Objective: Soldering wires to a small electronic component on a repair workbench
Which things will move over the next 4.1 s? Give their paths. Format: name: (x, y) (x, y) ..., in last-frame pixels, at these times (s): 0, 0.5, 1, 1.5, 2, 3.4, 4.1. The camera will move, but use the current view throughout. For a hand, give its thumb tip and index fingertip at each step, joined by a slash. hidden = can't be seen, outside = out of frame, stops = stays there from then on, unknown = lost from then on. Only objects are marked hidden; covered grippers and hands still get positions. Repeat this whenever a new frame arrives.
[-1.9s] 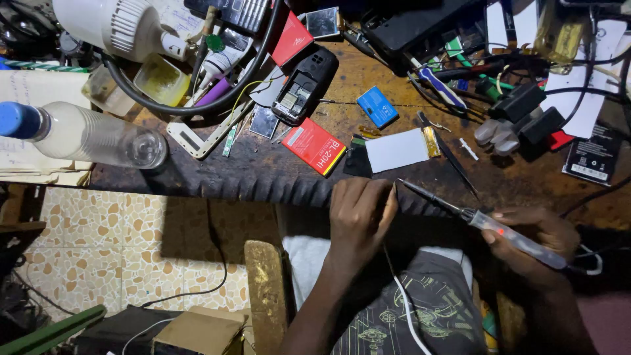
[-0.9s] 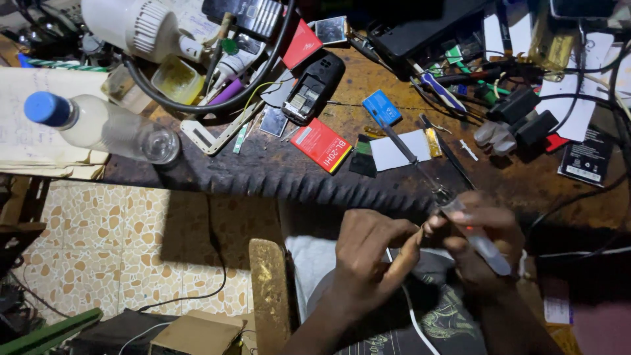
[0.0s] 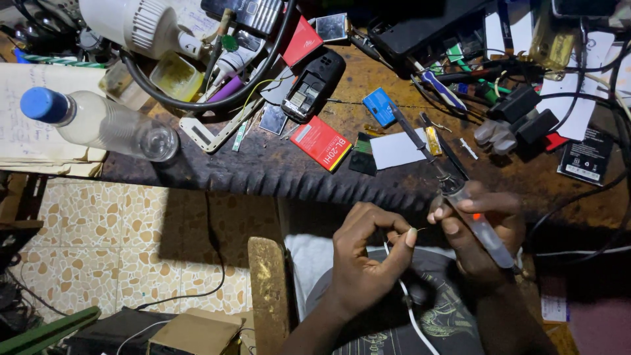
soldering iron with clear handle: (463, 205) (464, 207) (474, 217) (471, 216) (472, 216) (478, 221) (436, 208)
tiny component with thin wires: (417, 230) (391, 192) (383, 175) (383, 173) (384, 173) (391, 198) (400, 203)
left hand: (411, 230)/(407, 236) (390, 196)/(386, 201) (381, 182)/(378, 178) (381, 181)/(378, 175) (383, 182)/(380, 177) (384, 211)/(379, 207) (395, 209)/(401, 205)
right hand: (448, 222)/(470, 208) (460, 224)/(478, 193) (471, 223)/(478, 209) (469, 224)/(475, 208) (468, 221)/(473, 206) (490, 256)/(467, 234) (397, 242)/(431, 228)

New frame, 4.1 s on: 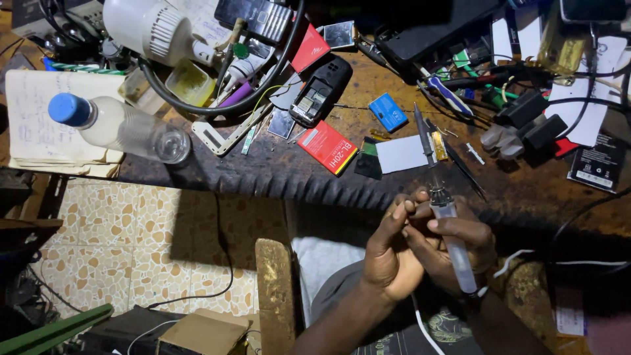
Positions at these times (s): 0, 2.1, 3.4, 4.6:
soldering iron with clear handle: (445, 212) (486, 213) (477, 228) (473, 228)
tiny component with thin wires: (408, 206) (393, 195) (387, 188) (386, 189)
left hand: (403, 213)/(409, 209) (390, 199)/(386, 194) (385, 194)/(381, 192) (384, 193)/(380, 191)
right hand: (405, 246)/(438, 232) (476, 204)/(453, 221) (474, 235)/(480, 219) (469, 238)/(474, 219)

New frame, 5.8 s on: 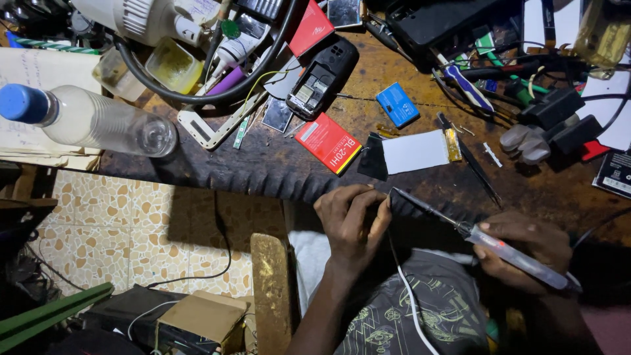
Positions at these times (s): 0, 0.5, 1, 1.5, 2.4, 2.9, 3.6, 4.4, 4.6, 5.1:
soldering iron with clear handle: (483, 239) (513, 232) (460, 245) (480, 227) (492, 201) (504, 195) (513, 189) (485, 193) (487, 192) (468, 213)
white phone LCD panel: (415, 152) (415, 152) (415, 152) (415, 152) (420, 154) (422, 159) (411, 164) stops
tiny component with thin wires: (388, 195) (384, 210) (428, 251) hidden hidden hidden hidden hidden hidden (424, 236)
left hand: (386, 199)/(382, 197) (383, 214)/(378, 214) (431, 260)/(425, 252) (386, 214)/(385, 193) (369, 152)/(363, 147) (376, 142)/(371, 144) (388, 139)/(373, 136) (351, 161)/(356, 139) (342, 167)/(353, 143) (415, 237)/(418, 224)
right hand: (476, 247)/(486, 229) (508, 231)/(482, 246) (429, 263)/(447, 257) (438, 242)/(469, 240) (453, 214)/(478, 213) (465, 208)/(493, 209) (472, 202)/(501, 206) (446, 208)/(470, 208) (449, 208)/(474, 208) (433, 226)/(459, 224)

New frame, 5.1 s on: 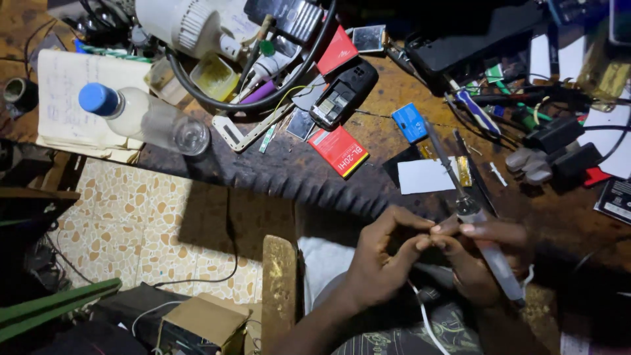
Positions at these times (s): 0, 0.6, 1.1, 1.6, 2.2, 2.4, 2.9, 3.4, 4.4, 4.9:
soldering iron with clear handle: (474, 219) (476, 187) (443, 178) (441, 174) (444, 171) (441, 170) stops
tiny component with thin wires: (432, 237) (370, 132) (371, 120) (371, 119) (372, 118) (374, 118) hidden hidden hidden hidden
left hand: (424, 235)/(427, 225) (368, 135)/(362, 134) (369, 122)/(363, 123) (370, 121)/(361, 119) (371, 118)/(363, 118) (371, 120)/(365, 120) (362, 123)/(359, 127) (368, 139)/(360, 124) (361, 133)/(359, 126) (362, 137)/(364, 124)
right hand: (441, 230)/(465, 228) (462, 191)/(477, 168) (437, 191)/(447, 165) (435, 187)/(444, 165) (436, 181)/(447, 159) (433, 178)/(443, 157) (432, 179)/(440, 160) stops

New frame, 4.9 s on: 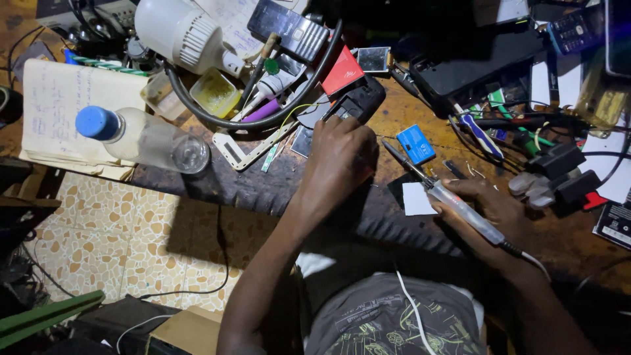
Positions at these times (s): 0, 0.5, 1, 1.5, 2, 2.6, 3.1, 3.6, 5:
soldering iron with clear handle: (447, 197) (448, 196) (453, 195) (492, 228) (492, 249) (578, 272) (562, 266) (514, 303) (482, 275)
white phone LCD panel: (419, 199) (419, 199) (419, 199) (419, 199) (419, 199) (435, 189) (428, 148) (433, 156) (433, 156)
small blue phone battery: (415, 144) (415, 144) (415, 144) (415, 144) (415, 144) (415, 144) (410, 116) stops
tiny component with thin wires: hidden hidden hidden (406, 216) (454, 262) hidden hidden hidden hidden
left hand: (368, 161)/(371, 148) (366, 156)/(369, 153) (373, 154)/(368, 147) (398, 222)/(398, 214) (443, 273)/(445, 262) (428, 230)/(436, 212) (412, 196)/(431, 172) (413, 198)/(405, 186) (480, 302)/(485, 309)
right hand: (441, 207)/(445, 187) (440, 205)/(448, 185) (448, 205)/(457, 185) (478, 246)/(480, 218) (460, 261)/(485, 254) (553, 277)/(575, 276) (542, 277)/(559, 272) (526, 329)/(528, 286) (477, 329)/(496, 255)

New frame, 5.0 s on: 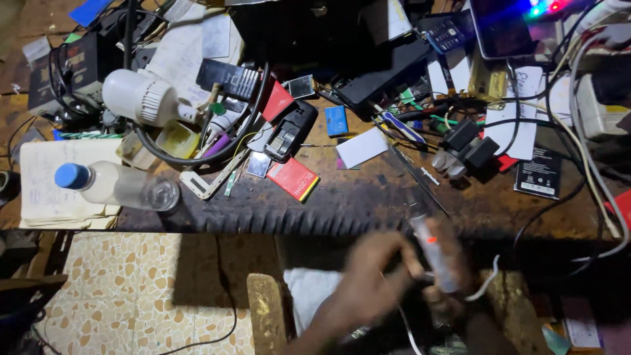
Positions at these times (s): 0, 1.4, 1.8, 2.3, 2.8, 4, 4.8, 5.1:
soldering iron with clear handle: (427, 240) (383, 264) (377, 268) (380, 272) (378, 271) (379, 276) (378, 266) (380, 266)
black tweezers: (419, 177) (437, 204) (415, 208) (445, 212) (439, 211) (432, 216) (426, 212) (435, 202)
left hand: (403, 252)/(412, 259) (378, 285)/(394, 284) (370, 285)/(391, 285) (369, 287)/(387, 294) (382, 288)/(383, 261) (376, 283)/(381, 283) (380, 280)/(375, 275) (383, 280)/(377, 277)
right hand: (431, 288)/(437, 220) (449, 215)/(451, 207) (442, 230)/(423, 209) (450, 224)/(432, 203) (453, 216)/(443, 200) (465, 222)/(443, 200) (447, 217)/(440, 206) (453, 215)/(446, 202)

